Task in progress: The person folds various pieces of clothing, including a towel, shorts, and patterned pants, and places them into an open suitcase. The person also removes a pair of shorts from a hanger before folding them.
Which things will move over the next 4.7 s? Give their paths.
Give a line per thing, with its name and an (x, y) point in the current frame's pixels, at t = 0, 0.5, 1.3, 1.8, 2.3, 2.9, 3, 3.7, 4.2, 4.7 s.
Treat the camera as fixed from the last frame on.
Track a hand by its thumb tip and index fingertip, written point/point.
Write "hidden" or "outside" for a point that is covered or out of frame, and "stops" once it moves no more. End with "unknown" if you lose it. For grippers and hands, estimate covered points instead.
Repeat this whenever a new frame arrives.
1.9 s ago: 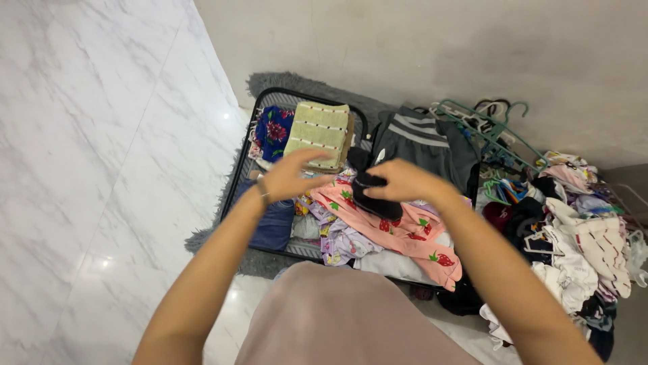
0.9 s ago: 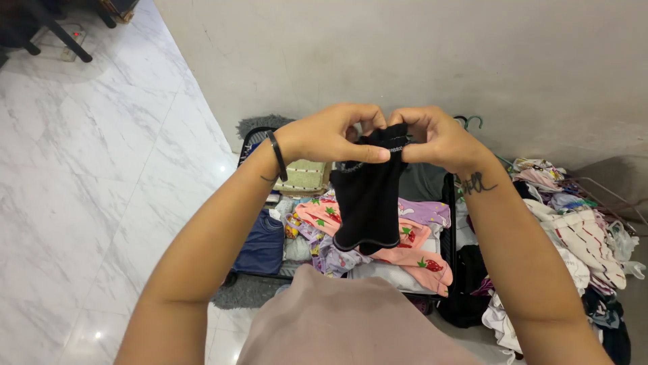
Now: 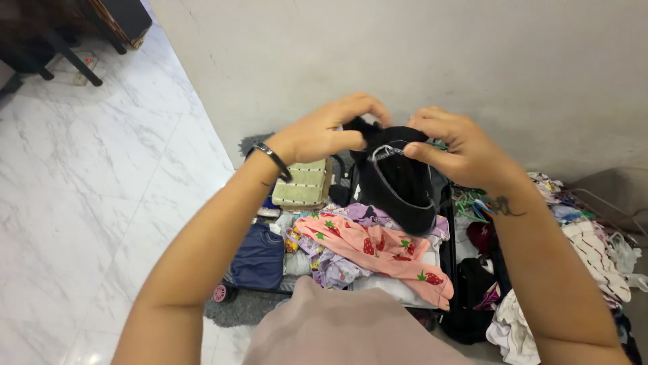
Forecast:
black shorts with white stitching: (395, 177) (359, 172) (379, 158) (353, 200) (362, 188) (331, 154) (337, 153) (329, 179) (304, 184) (300, 193)
left hand: (369, 144)/(377, 134) (426, 178)/(408, 193) (332, 128)/(330, 129) (375, 185)/(378, 150) (328, 171)/(311, 165) (307, 107)/(290, 98) (326, 113)/(304, 100) (313, 148)/(305, 121) (286, 169)/(302, 167) (273, 175)/(298, 175)
right hand: (407, 149)/(410, 145) (377, 180)/(371, 177) (462, 146)/(467, 143) (366, 167)/(373, 152) (396, 156)/(402, 144) (393, 115)/(403, 113) (378, 115)/(388, 112) (361, 167)/(350, 160) (339, 210)/(330, 215) (336, 212)/(325, 219)

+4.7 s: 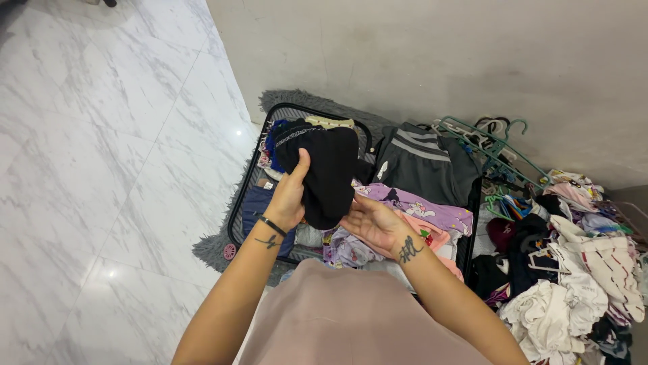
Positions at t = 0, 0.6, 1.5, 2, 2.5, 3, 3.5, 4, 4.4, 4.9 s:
black shorts with white stitching: (324, 170) (330, 162) (364, 203) (358, 200) (339, 191) (274, 157) (279, 145) stops
pink strawberry-print pants: (427, 239) (427, 239) (427, 239) (427, 239) (427, 239) (427, 239) (427, 239) (411, 148) (493, 172) (498, 128)
left hand: (303, 150)/(328, 152) (286, 146)/(298, 135) (326, 185)/(334, 190) (338, 198)/(331, 170) (321, 204)/(316, 187) (267, 185)/(275, 164) (292, 183)/(300, 159) (282, 210)/(289, 197) (368, 189)/(369, 167) (526, 56)/(485, 48)
right hand: (358, 195)/(345, 199) (404, 174)/(400, 160) (375, 187)/(371, 180) (387, 185)/(385, 170) (353, 201)/(351, 187) (396, 193)/(395, 185) (407, 250)/(404, 245) (358, 227)/(364, 213) (427, 148)/(422, 149) outside/(647, 93)

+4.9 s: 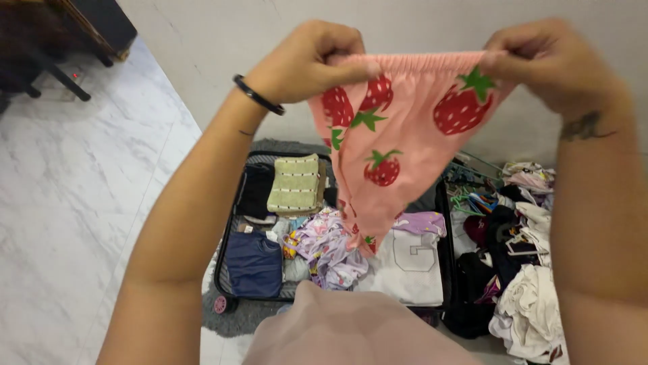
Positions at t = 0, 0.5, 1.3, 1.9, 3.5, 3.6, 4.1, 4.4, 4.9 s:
pink strawberry-print pants: (390, 132) (389, 118) (370, 113) (371, 145) (346, 130) (368, 125) (347, 215) (364, 216) (345, 244)
left hand: (375, 80)/(352, 80) (350, 106)/(327, 86) (305, 52)/(312, 27) (330, 77)/(348, 81) unknown
right hand: (472, 78)/(475, 86) (491, 42)/(480, 37) (471, 47)/(489, 31) (451, 80)/(452, 85) (379, 229)/(373, 224) (373, 244)/(366, 235) (404, 199)/(379, 187) (456, 216)/(431, 198) (411, 224)/(411, 237)

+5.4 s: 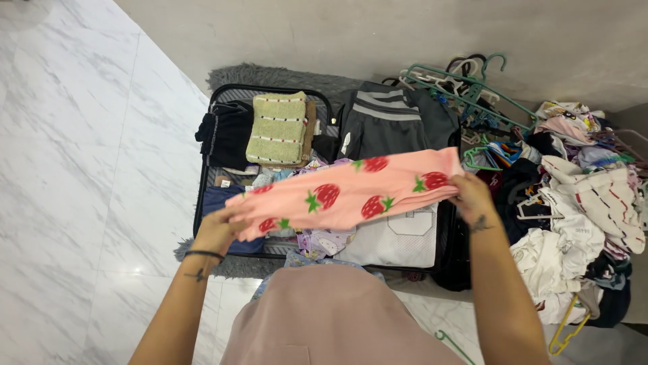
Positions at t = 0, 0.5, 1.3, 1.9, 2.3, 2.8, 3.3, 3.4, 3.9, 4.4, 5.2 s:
pink strawberry-print pants: (344, 196) (326, 204) (289, 198) (298, 236) (190, 228) (193, 126) (189, 162) stops
lilac cartoon-print shorts: (326, 241) (326, 241) (326, 241) (326, 241) (326, 241) (326, 241) (248, 225) (166, 263) (371, 241) (380, 275) outside
left hand: (249, 225)/(250, 212) (280, 228)/(277, 190) (311, 201)/(304, 189) (316, 216)/(316, 209) (227, 213)/(224, 205) (208, 154)/(213, 158) (259, 203)/(252, 185) (283, 206)/(279, 179) (357, 174)/(357, 172) (347, 166)/(333, 119) (320, 232)/(316, 209)
right hand: (451, 182)/(450, 176) (370, 209)/(372, 194) (305, 245)/(303, 220) (356, 214)/(348, 207) (346, 224)/(343, 222) (359, 235)/(358, 232) (323, 198)/(322, 194) (314, 195)/(310, 192) (438, 103)/(429, 58) (511, 99)/outside (316, 255)/(306, 229)

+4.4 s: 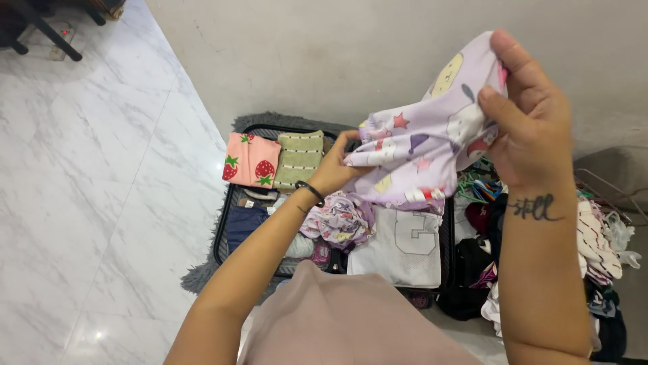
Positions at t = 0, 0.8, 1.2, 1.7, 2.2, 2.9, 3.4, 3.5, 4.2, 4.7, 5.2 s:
lilac cartoon-print shorts: (430, 137) (352, 244) (358, 209) (310, 221) (382, 154) (387, 178) (360, 160) (367, 168) (410, 175) (402, 172) (383, 168)
left hand: (371, 169)/(360, 137) (339, 238)/(336, 218) (345, 195)/(370, 195) (296, 150)/(339, 150) (332, 195)/(343, 174) (328, 127)/(320, 122) (345, 128)/(322, 106) (339, 124)/(316, 109) (399, 170)/(397, 148) (352, 167)/(357, 151) (348, 137)/(360, 137)
right hand: (481, 95)/(495, 47) (348, 233)/(340, 214) (365, 225)/(360, 208) (377, 256)/(374, 242) (406, 185)/(405, 161) (419, 154)/(418, 150) (451, 147)/(451, 147) (454, 142)/(453, 144) (402, 185)/(417, 158) (417, 175)/(417, 140) (405, 143)/(398, 137)

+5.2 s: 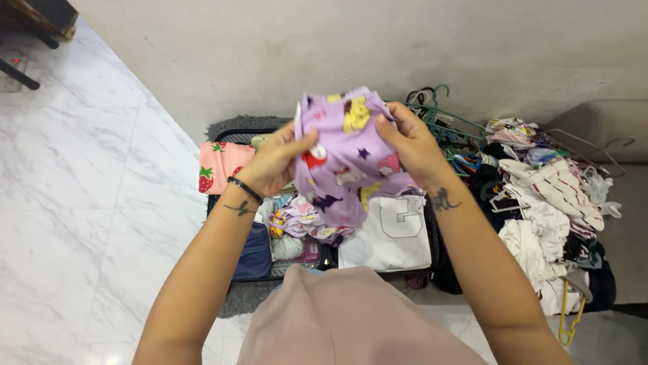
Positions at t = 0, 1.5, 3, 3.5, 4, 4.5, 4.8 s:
lilac cartoon-print shorts: (346, 157) (226, 222) (221, 158) stops
second lilac cartoon-print garment: (306, 221) (306, 221) (297, 157) (320, 161) (356, 190) (348, 197) (326, 149)
left hand: (313, 130)/(328, 127) (221, 217)/(212, 212) (300, 138)/(302, 132) (271, 134)/(272, 131) (351, 191)/(358, 164) (333, 198)/(338, 188) (286, 123)/(313, 115)
right hand: (372, 128)/(366, 123) (342, 225)/(337, 212) (316, 173)/(318, 148) (372, 145)/(372, 139) (346, 203)/(353, 183) (365, 169)/(361, 149) (359, 183)/(360, 167)

